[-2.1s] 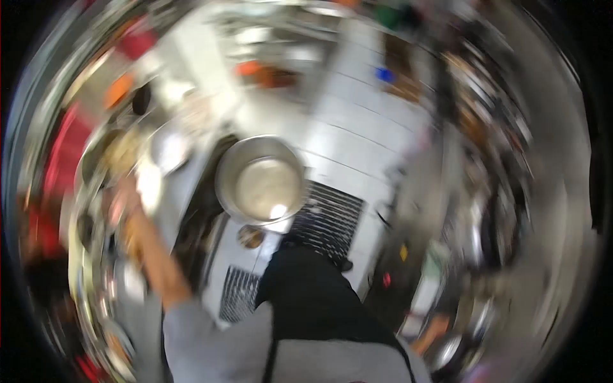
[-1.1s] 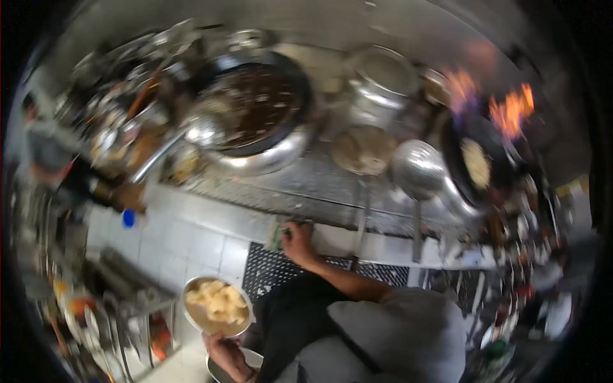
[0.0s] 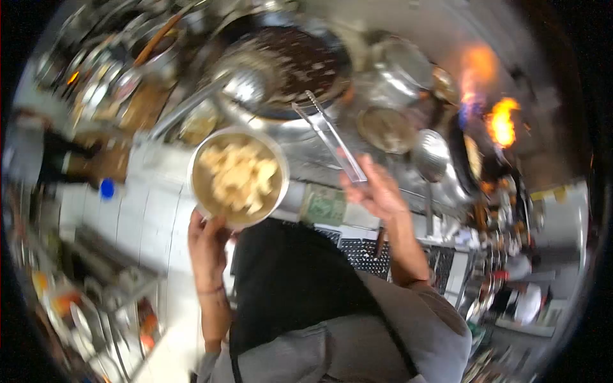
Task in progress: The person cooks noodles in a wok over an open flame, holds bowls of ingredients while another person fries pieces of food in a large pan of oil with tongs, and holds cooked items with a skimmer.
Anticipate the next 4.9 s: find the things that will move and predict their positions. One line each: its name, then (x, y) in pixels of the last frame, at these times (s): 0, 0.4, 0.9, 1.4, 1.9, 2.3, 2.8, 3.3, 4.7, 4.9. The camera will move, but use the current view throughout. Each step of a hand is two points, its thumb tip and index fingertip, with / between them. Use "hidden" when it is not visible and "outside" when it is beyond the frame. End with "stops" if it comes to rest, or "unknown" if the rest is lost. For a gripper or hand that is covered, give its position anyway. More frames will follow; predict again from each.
steel mixing bowl: (239, 177) (248, 176) (233, 179) (220, 178) (218, 171) (218, 173) (219, 174) (220, 169) (228, 167) (226, 167)
metal tongs: (330, 137) (310, 168) (293, 136) (291, 88) (297, 97) (310, 99) (321, 98) (299, 129) (287, 119) (324, 74)
left hand: (219, 216)/(217, 203) (240, 216)/(233, 222) (227, 213)/(222, 218) (215, 211)/(209, 215) (215, 203)/(210, 209) (213, 204)/(207, 210) (213, 204)/(208, 209) (213, 202)/(207, 207) (216, 200)/(209, 205) (217, 198)/(210, 202)
right hand: (364, 164)/(344, 154) (347, 183)/(340, 160) (340, 149)/(336, 128) (324, 97)/(326, 81) (326, 108)/(329, 93) (337, 108)/(337, 89) (348, 105)/(349, 88) (335, 137)/(331, 118) (317, 126)/(317, 110) (346, 85)/(350, 73)

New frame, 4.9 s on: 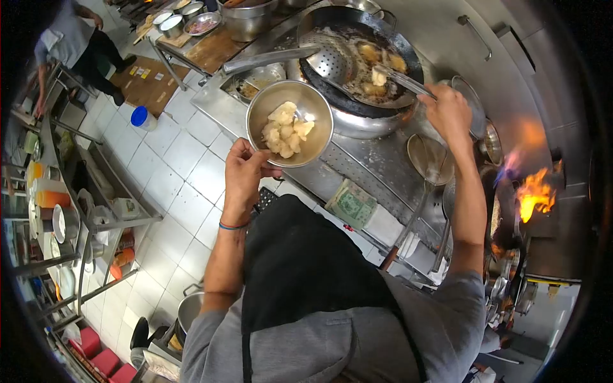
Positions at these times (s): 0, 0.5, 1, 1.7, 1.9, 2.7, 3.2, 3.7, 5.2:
steel mixing bowl: (289, 124) (300, 117) (282, 128) (304, 134) (282, 134) (295, 122) (277, 123) (271, 120) (287, 112)
metal tongs: (407, 81) (357, 133) (412, 81) (345, 127) (391, 81) (341, 133) (344, 132) (316, 130) (398, 93)
left hand: (267, 150)/(259, 151) (273, 146)/(265, 147) (261, 154)/(254, 156) (275, 158)/(266, 161) (261, 159)/(254, 160) (267, 150)/(259, 152) (258, 153)/(250, 158) (257, 155)/(249, 160) (268, 142)/(261, 146)
right hand: (423, 98)/(428, 89) (394, 145)/(394, 128) (425, 92)/(431, 84) (387, 138)/(385, 122) (411, 94)/(417, 83) (376, 145)/(379, 128) (371, 136)/(375, 122) (343, 139)/(351, 125) (422, 112)/(426, 99)

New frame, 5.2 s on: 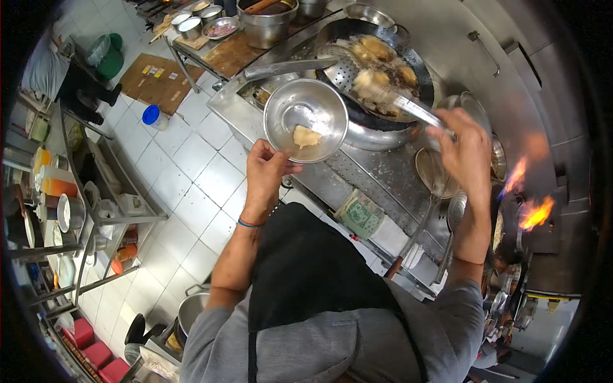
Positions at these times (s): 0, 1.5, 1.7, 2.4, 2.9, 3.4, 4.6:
steel mixing bowl: (306, 121) (297, 134) (318, 138) (343, 199) (326, 244) (253, 345) outside
metal tongs: (412, 108) (417, 92) (429, 97) (487, 147) (462, 180) hidden hidden
left hand: (286, 148)/(279, 152) (275, 162)/(267, 165) (295, 165)/(285, 166) (337, 224)/(330, 222) (310, 276)/(306, 279) (256, 362)/(254, 359) outside
right hand: (434, 127)/(437, 115) (424, 100)/(432, 101) (433, 113)/(437, 103) (485, 154)/(485, 155) (452, 193)/(466, 184) (356, 228)/(374, 214) unknown

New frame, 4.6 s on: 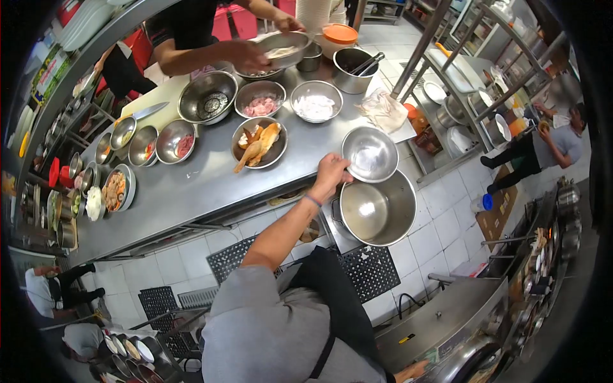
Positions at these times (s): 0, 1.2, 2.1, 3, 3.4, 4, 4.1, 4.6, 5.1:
steel mixing bowl: (370, 154) (372, 118) (372, 118) (372, 118) (372, 118) hidden hidden hidden hidden
metal tongs: hidden hidden hidden outside (486, 370) (489, 343) (492, 345) (489, 349) (489, 343)
steel bowl of pink raw meat: (261, 100) (262, 98) hidden (477, 347) (480, 351) (496, 330) (494, 334) stops
left hand: (348, 161)/(344, 161) (246, 101)/(248, 103) unknown

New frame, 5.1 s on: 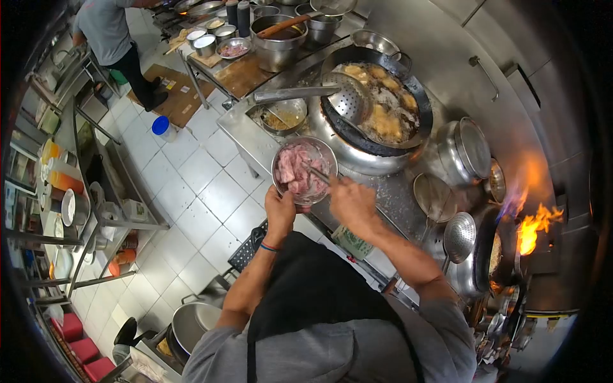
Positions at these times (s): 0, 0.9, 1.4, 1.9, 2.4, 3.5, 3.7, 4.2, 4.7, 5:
metal tongs: (320, 174) (334, 187) (372, 174) (429, 116) (377, 169) (440, 119) (436, 114) (386, 149) (418, 102) (417, 109)
steel bowl of pink raw meat: (305, 170) (304, 166) (303, 164) (311, 166) (321, 166) (325, 170) (321, 167) (334, 163) (326, 164) (320, 161)
left hand: (289, 189)/(294, 183) (285, 190)/(288, 180) (284, 187)/(286, 179) (290, 188)/(286, 189) (298, 185)/(289, 192) (299, 189)/(292, 191) (295, 185)/(290, 188) (307, 180)/(301, 182) (302, 181)/(294, 182) (298, 180)/(291, 182)
right hand: (335, 193)/(338, 186) (354, 200)/(356, 185) (399, 191)/(403, 179) (438, 132)/(444, 132) (397, 184)/(402, 171) (447, 129)/(450, 129) (445, 131)/(448, 125) (409, 167)/(412, 156) (426, 112)/(433, 112) (429, 123)/(432, 113)

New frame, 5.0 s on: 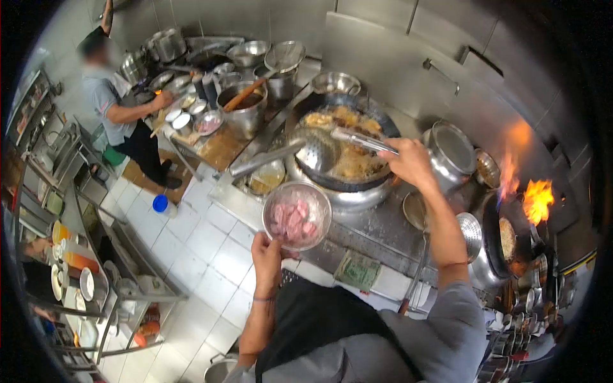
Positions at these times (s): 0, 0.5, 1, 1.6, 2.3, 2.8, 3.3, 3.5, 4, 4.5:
metal tongs: (369, 143) (360, 195) (384, 135) (346, 206) (401, 145) (411, 167) (427, 203) (421, 205) (431, 224) (442, 223)
steel bowl of pink raw meat: (296, 215) (301, 211) (301, 216) (325, 213) (328, 212) (351, 233) (355, 222) (354, 217) (370, 222) (380, 228)
left hand: (281, 236)/(275, 240) (286, 232)/(281, 237) (283, 236)/(278, 242) (300, 231)/(298, 233) (305, 227)/(299, 233) (323, 234)/(322, 232) (329, 230)/(326, 229) (330, 228)/(327, 229) (346, 228)/(341, 229) (355, 233)/(355, 225)
right hand: (383, 152)/(384, 141) (379, 202)/(380, 192) (394, 153)/(401, 146) (370, 219)/(371, 203) (405, 160)/(411, 160) (389, 237)/(393, 232) (436, 227)/(442, 220) (430, 230)/(437, 222) (433, 250)/(440, 246) (448, 253)/(455, 241)

